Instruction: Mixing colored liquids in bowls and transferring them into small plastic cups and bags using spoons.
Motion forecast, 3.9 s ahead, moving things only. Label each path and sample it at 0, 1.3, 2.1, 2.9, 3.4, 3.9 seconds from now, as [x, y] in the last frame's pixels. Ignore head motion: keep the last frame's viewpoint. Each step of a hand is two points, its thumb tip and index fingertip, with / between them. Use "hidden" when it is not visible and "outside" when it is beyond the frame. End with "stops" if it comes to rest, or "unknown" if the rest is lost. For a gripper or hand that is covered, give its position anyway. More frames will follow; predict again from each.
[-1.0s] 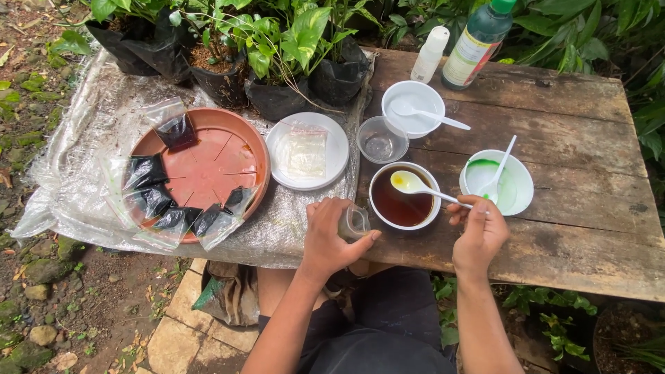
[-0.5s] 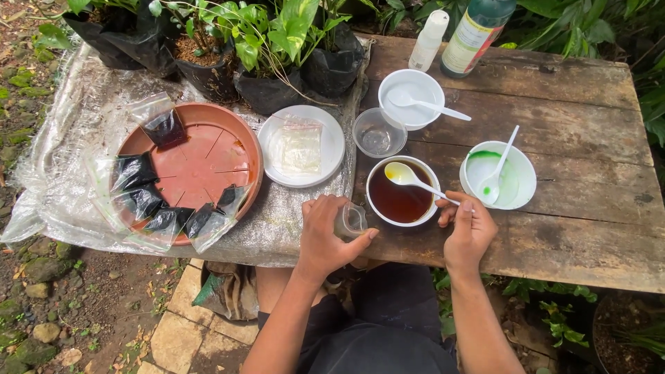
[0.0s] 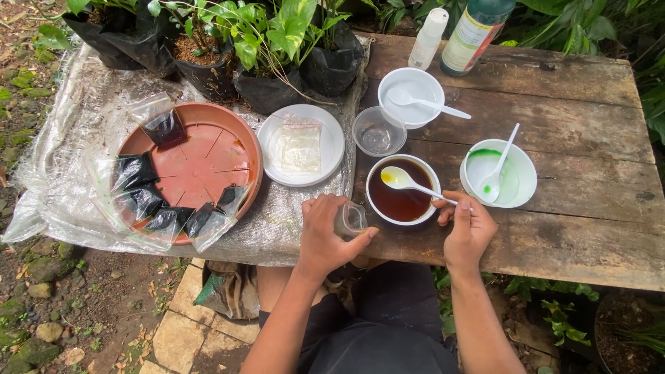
white plastic spoon with yellow stain: [415, 186] [409, 199] [412, 206] [367, 229] [411, 198] [416, 183]
right hand: [467, 196]/[444, 194] [464, 198]/[440, 201] [482, 214]/[452, 213] [392, 227]/[378, 242] [487, 179]/[454, 193] [472, 192]/[448, 193]

